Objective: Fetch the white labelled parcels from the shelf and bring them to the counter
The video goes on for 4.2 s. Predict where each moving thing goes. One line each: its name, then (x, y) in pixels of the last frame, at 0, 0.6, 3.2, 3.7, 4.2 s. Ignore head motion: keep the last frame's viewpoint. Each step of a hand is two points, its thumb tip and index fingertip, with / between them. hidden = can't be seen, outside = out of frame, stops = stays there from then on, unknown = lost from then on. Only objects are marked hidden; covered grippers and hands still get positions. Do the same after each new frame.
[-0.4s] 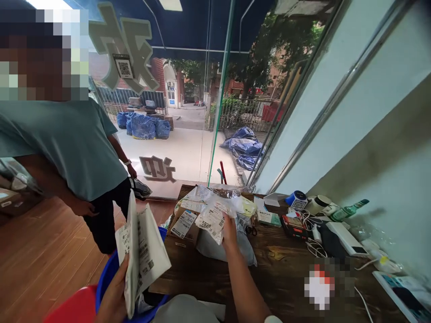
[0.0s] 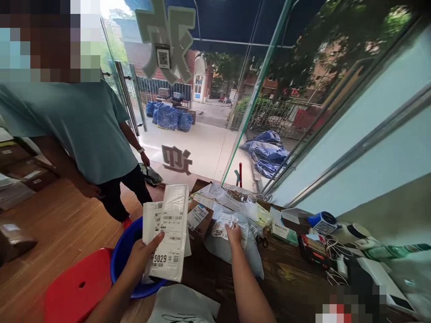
bunch of white labelled parcels: (166, 235) (180, 233) (195, 249) (165, 240) (158, 238)
small white labelled parcel: (226, 219) (222, 217) (222, 217) (224, 215) (223, 238)
left hand: (162, 235)/(163, 236) (176, 232)/(172, 229) unknown

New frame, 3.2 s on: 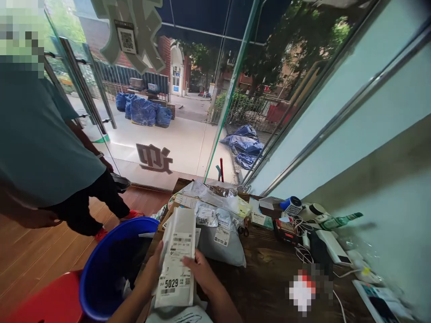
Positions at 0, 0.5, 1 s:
bunch of white labelled parcels: (177, 257) (143, 253) (136, 251)
small white labelled parcel: (206, 215) (207, 213) (208, 238)
right hand: (183, 259)/(180, 250) (209, 216)/(210, 222) (214, 244)/(213, 240)

